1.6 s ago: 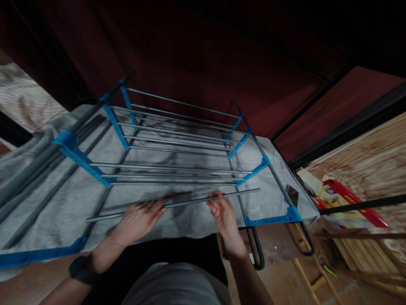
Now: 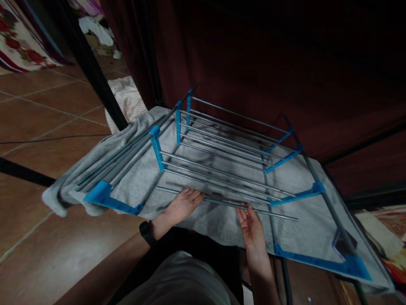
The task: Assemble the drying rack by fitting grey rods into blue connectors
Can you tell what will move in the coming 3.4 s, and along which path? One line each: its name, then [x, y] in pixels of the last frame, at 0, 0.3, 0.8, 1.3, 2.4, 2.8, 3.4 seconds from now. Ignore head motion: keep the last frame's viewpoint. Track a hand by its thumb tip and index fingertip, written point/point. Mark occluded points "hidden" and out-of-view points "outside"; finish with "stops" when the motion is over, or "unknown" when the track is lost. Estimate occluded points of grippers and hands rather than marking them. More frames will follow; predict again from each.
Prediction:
left hand: [201, 202]/[204, 197] [196, 201]/[197, 200] [189, 201]/[190, 200] unknown
right hand: [249, 206]/[248, 208] [260, 211]/[261, 211] [281, 212]/[278, 211] [297, 216]/[289, 214] [249, 210]/[250, 210] unknown

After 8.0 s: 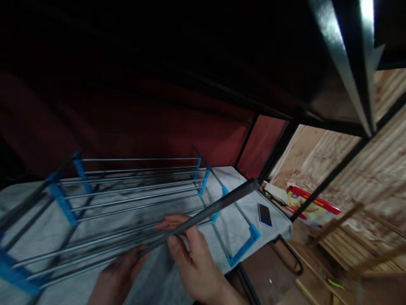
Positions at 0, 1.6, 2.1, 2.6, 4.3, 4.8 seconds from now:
grey metal rod: [170, 235] [123, 270] [148, 269] [145, 276] [158, 278] [163, 276]
right hand: [174, 239]/[168, 222] [164, 263]/[152, 261] [163, 268]/[153, 268] [180, 266]/[175, 258] [206, 255]/[208, 254] unknown

